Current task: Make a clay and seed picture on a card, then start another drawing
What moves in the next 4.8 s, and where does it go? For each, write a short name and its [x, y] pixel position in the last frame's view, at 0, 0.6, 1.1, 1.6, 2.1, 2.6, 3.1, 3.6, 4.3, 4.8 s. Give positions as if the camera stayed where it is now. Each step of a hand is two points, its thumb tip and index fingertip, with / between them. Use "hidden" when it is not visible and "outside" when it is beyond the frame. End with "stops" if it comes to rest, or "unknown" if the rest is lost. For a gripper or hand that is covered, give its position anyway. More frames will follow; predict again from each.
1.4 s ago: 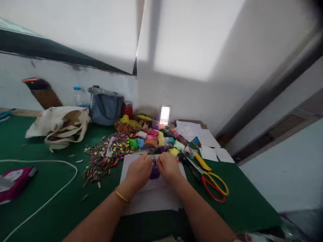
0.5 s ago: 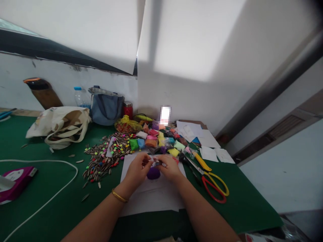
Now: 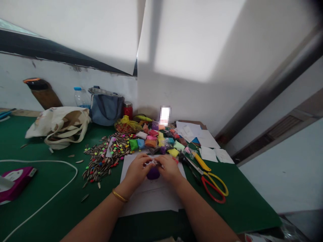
left hand: [152, 163]/[154, 161] [154, 164]/[156, 163] [151, 161]/[153, 162] [151, 162]/[152, 166] [152, 163]/[153, 160] [148, 159]/[150, 160] [149, 159]/[149, 159] [149, 160]/[151, 155] [150, 162]/[152, 159] [150, 162]/[151, 161]

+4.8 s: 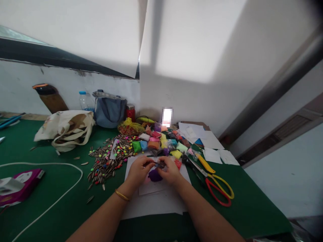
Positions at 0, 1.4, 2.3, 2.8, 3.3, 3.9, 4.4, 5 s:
small clear bag of dark clay: [159, 163] [159, 155] [156, 152] stops
small bit of dark clay: hidden [146, 154] [150, 157] [153, 158] [158, 165] [158, 165] [160, 167] [160, 163]
left hand: [154, 163]/[154, 163] [145, 154]/[148, 153] [147, 155]/[146, 160] [152, 161]/[153, 158] [157, 167]/[158, 165] [159, 166]/[158, 167] [161, 167]/[161, 170] [159, 165]/[159, 167]
right hand: [158, 168]/[158, 161] [163, 160]/[162, 155] [165, 164]/[160, 159] [162, 166]/[157, 161] [157, 171]/[157, 164] [159, 168]/[157, 165] [161, 168]/[159, 167] [164, 165]/[160, 163]

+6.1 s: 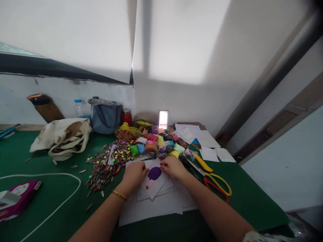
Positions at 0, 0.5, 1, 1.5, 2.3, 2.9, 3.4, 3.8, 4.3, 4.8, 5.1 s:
small clear bag of dark clay: [154, 155] [157, 154] [160, 158] [158, 162] [158, 161] [161, 152] [158, 153] stops
small bit of dark clay: hidden [161, 167] [161, 167] [161, 167] [161, 167] [161, 167] [159, 165] [156, 161] stops
left hand: [147, 170]/[145, 171] [152, 156]/[153, 157] [158, 160]/[162, 158] [154, 164]/[154, 166] [152, 161]/[152, 162] [148, 157]/[150, 159] [152, 163]/[153, 161] [153, 164]/[154, 162] [155, 165]/[155, 163] [155, 163]/[153, 166] [156, 164]/[157, 164]
right hand: [161, 167]/[160, 166] [162, 154]/[160, 153] [164, 157]/[161, 157] [158, 170]/[156, 162] [158, 165]/[156, 162] [167, 159]/[163, 149] [160, 168]/[159, 168] [159, 162]/[156, 163] [158, 164]/[155, 165] [155, 166]/[155, 167] [156, 165]/[152, 162]

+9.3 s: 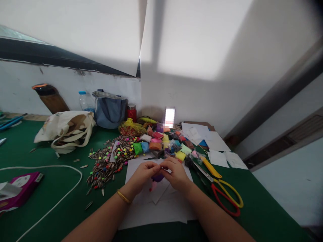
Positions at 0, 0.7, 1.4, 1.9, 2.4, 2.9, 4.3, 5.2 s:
small bit of dark clay: [160, 167] [159, 168] [161, 168] [161, 167] [161, 167] [161, 168] [167, 159] [165, 161]
left hand: [161, 166]/[160, 172] [162, 165]/[160, 173] [163, 167]/[161, 170] [162, 166]/[160, 170] [162, 167]/[160, 170] [162, 167]/[161, 170] [158, 165]/[159, 167] [154, 170]/[153, 173]
right hand: [159, 170]/[158, 168] [160, 169]/[158, 168] [160, 169]/[158, 168] [161, 169]/[158, 168] [161, 169]/[159, 168] [161, 169]/[159, 169] [168, 161]/[166, 160] [167, 162]/[165, 160]

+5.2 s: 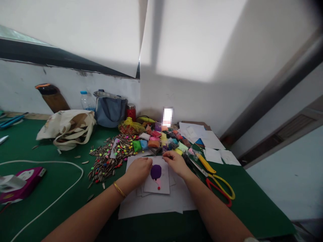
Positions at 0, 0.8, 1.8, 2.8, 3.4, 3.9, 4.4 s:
small bit of dark clay: [163, 157] [159, 166] [164, 167] stops
left hand: [152, 166]/[151, 168] [156, 169]/[159, 168] [153, 167]/[156, 167] stops
right hand: [165, 158]/[163, 156] [161, 166]/[159, 166] [165, 168]/[164, 167] [166, 170]/[161, 168] stops

